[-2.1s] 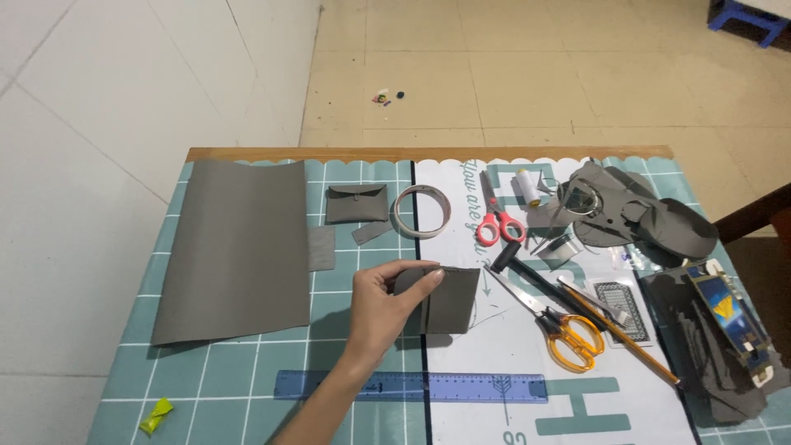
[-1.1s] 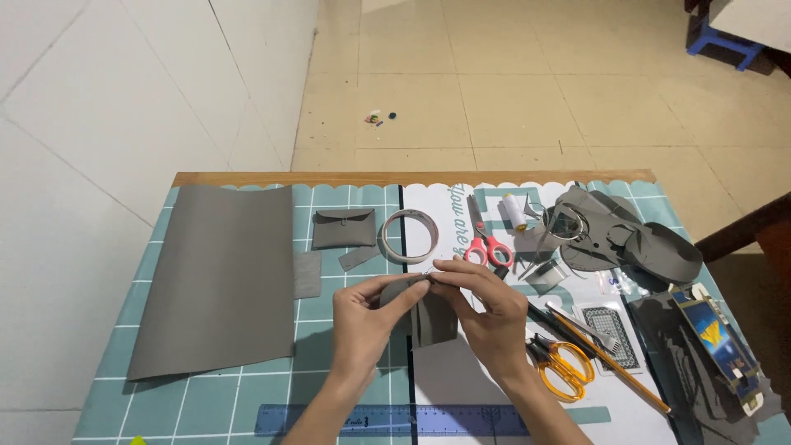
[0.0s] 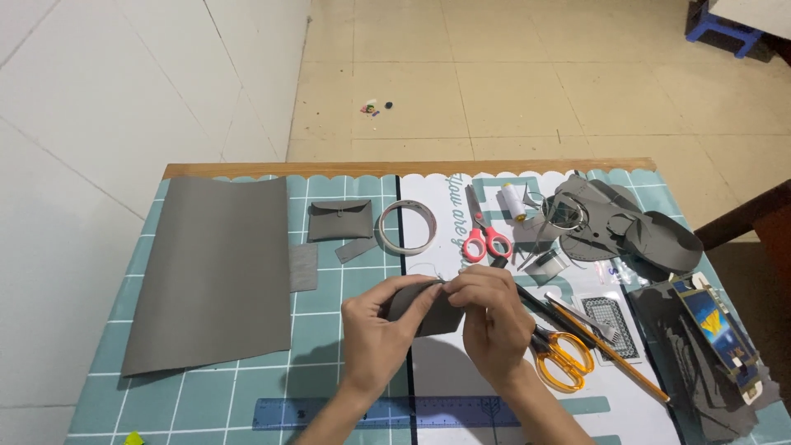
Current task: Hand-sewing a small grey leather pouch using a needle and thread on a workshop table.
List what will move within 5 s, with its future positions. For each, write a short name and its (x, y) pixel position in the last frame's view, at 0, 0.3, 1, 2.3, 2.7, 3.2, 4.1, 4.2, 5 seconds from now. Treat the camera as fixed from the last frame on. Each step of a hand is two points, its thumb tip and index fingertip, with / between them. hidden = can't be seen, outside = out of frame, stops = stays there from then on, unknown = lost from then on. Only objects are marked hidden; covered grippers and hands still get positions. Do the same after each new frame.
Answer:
unfinished grey leather pouch: (425, 308) (393, 275) (390, 271) (367, 271) (365, 271) (359, 270) (374, 274) (387, 281) (407, 302)
sewing needle with thread: (444, 283) (448, 282) (445, 278) (487, 401) (502, 422) (517, 378) (540, 314) (543, 305) (423, 273)
left hand: (433, 288)/(429, 279) (398, 269)/(395, 260) (396, 267)/(391, 271) (366, 246)/(366, 246) (363, 247)/(363, 245) (359, 245)/(359, 247) (374, 248)/(369, 241) (385, 253)/(381, 246) (410, 279)/(410, 274)
right hand: (466, 290)/(452, 299) (461, 299)/(461, 303) (446, 287)/(439, 288) (491, 403)/(488, 404) (503, 412)/(509, 424) (553, 435)/(553, 441) (542, 401)/(560, 419) (551, 345)/(547, 344) (432, 282)/(434, 275)

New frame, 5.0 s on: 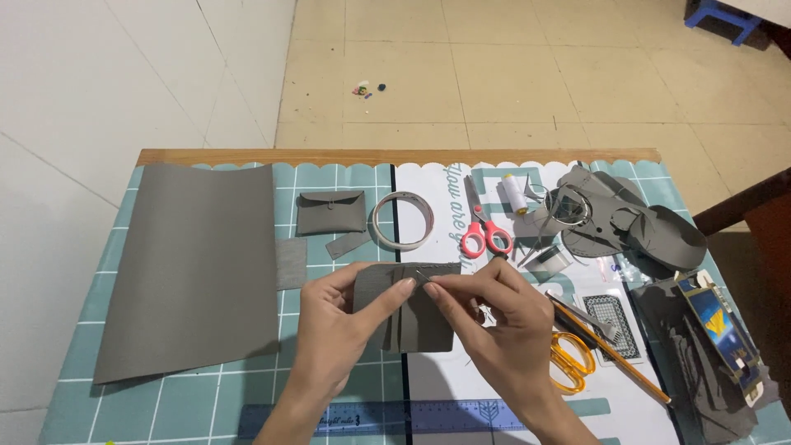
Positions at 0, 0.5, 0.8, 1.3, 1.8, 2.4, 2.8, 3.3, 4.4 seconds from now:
unfinished grey leather pouch: (405, 307) (409, 310) (409, 310) (410, 315) (410, 314) (411, 297) (418, 302) (429, 312) (416, 271)
sewing needle with thread: (423, 277) (424, 277) (432, 282) (425, 283) (425, 283) (432, 290) (444, 322) (454, 337) (432, 283)
left hand: (409, 282)/(409, 276) (409, 282)/(410, 275) (407, 285)/(408, 277) (410, 290)/(408, 284) (412, 290)/(410, 283) (415, 301)/(414, 280) (418, 378)/(435, 321) (429, 398)/(444, 337) (394, 266)/(432, 301)
right hand: (433, 287)/(435, 280) (435, 287)/(437, 279) (439, 293)/(447, 285) (435, 293)/(437, 284) (435, 293)/(437, 284) (438, 300)/(441, 291) (447, 320)/(450, 320) (458, 325)/(463, 333) (438, 289)/(437, 279)

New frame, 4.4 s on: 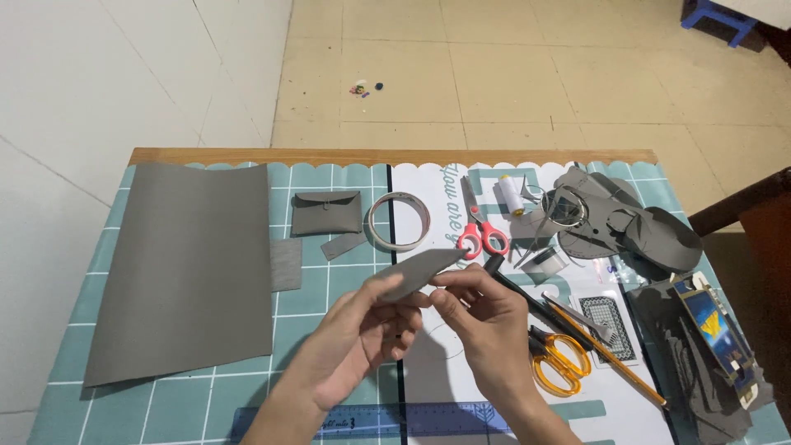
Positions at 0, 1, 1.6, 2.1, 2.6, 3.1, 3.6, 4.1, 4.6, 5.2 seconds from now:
unfinished grey leather pouch: (413, 273) (393, 257) (401, 265) (360, 237) (353, 235) (340, 229) (394, 257) stops
sewing needle with thread: (429, 286) hidden (428, 299) (529, 331) (532, 400) (485, 361) (438, 321) (426, 302) stops
left hand: (390, 268)/(429, 303) (413, 289)/(419, 309) (420, 299)/(423, 311) (377, 265)/(382, 278) (369, 260)/(375, 271) (359, 253)/(367, 267) (410, 297)/(412, 317) stops
right hand: (435, 291)/(434, 281) (440, 290)/(455, 281) (451, 302)/(436, 308) (523, 341)/(527, 344) (532, 414)/(541, 420) unknown

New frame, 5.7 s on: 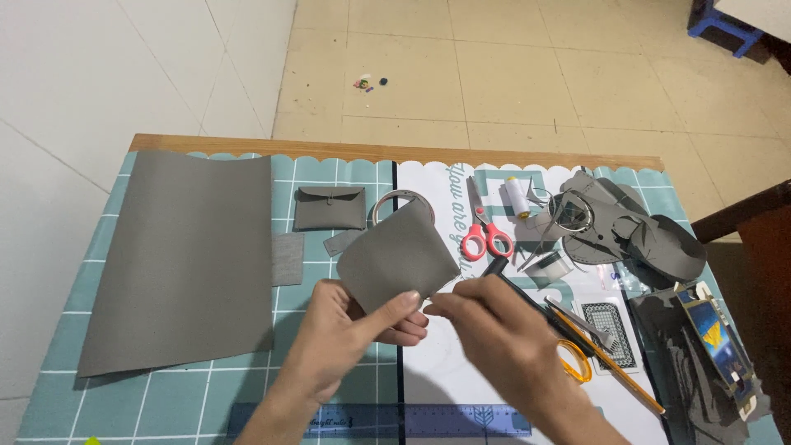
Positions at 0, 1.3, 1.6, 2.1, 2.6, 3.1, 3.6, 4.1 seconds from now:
unfinished grey leather pouch: (397, 260) (415, 349) (411, 355) (412, 354) (415, 350) (405, 331) (407, 330) (412, 332)
sewing needle with thread: (428, 300) (441, 307) (443, 317) (442, 320) (446, 316) (439, 302) stops
left hand: (414, 298)/(418, 315) (429, 309)/(419, 318) (430, 316)/(425, 322) (433, 317)/(427, 322) (436, 313)/(433, 317) (423, 301)/(425, 298) (430, 309)/(431, 302) (432, 305)/(424, 307)
right hand: (455, 295)/(439, 300) (440, 303)/(438, 313) (451, 310)/(444, 316) (454, 312)/(446, 320) (444, 309)/(447, 315) (444, 311)/(444, 291) (450, 307)/(443, 305) (463, 315)/(449, 330)

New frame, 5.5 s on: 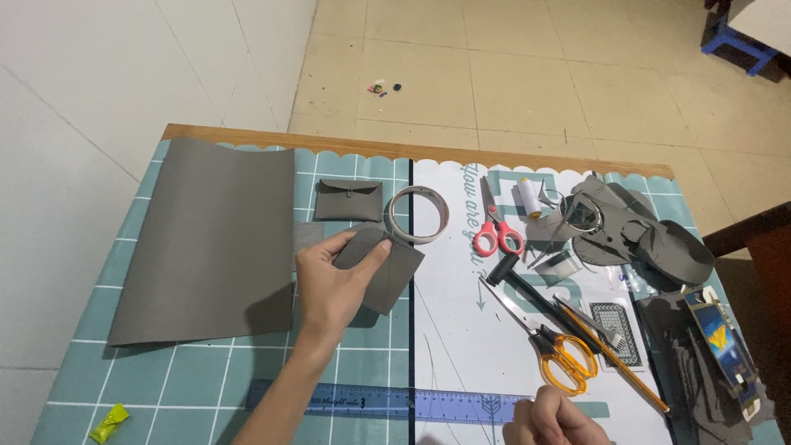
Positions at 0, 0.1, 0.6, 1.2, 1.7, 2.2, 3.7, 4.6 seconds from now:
unfinished grey leather pouch: (378, 268) (380, 270) (405, 278) (406, 288) (410, 298) (411, 296) (429, 282) (423, 272)
sewing needle with thread: hidden hidden (540, 369) (464, 287) (440, 269) (437, 267) (452, 290) (450, 299)
left hand: (389, 245)/(383, 237) (390, 244)/(381, 237) (410, 250)/(409, 247) (413, 261)/(406, 258) (424, 266)/(417, 269) (421, 268)/(416, 263) (419, 298)/(448, 280) (440, 299)/(442, 296)
right hand: (534, 422)/(556, 430) (551, 416)/(568, 434) (560, 376)/(559, 357) (474, 305)/(474, 315) (452, 277)/(452, 276) (446, 279)/(444, 266) (458, 290)/(456, 290) (462, 293)/(460, 301)

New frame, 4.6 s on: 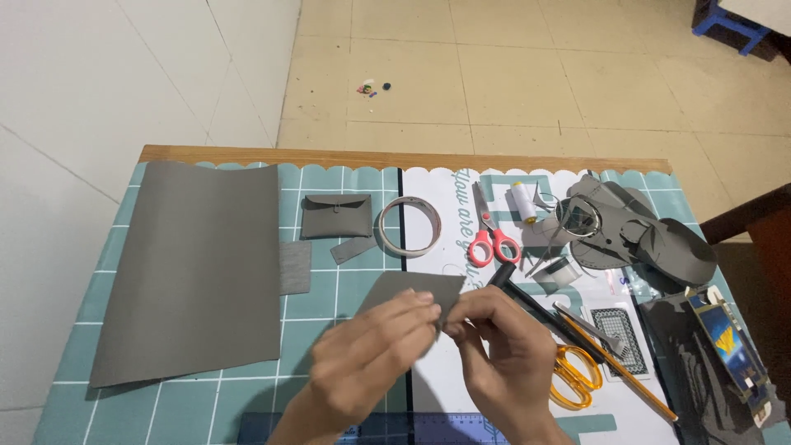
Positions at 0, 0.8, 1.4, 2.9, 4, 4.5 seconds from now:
unfinished grey leather pouch: (409, 308) (416, 273) (371, 251) (404, 270) (383, 261) (356, 241)
sewing needle with thread: (442, 326) (435, 297) hidden (429, 298) (523, 287) (498, 413)
left hand: (428, 338)/(431, 333) (405, 290)/(407, 290) (388, 274)/(399, 269) (426, 304)/(425, 307) (416, 294)/(412, 297) (385, 267)/(383, 266)
right hand: (455, 319)/(453, 329) (445, 296)/(444, 300) (445, 281)/(447, 249) (445, 307)/(440, 310) (531, 290)/(521, 302) (504, 402)/(505, 420)

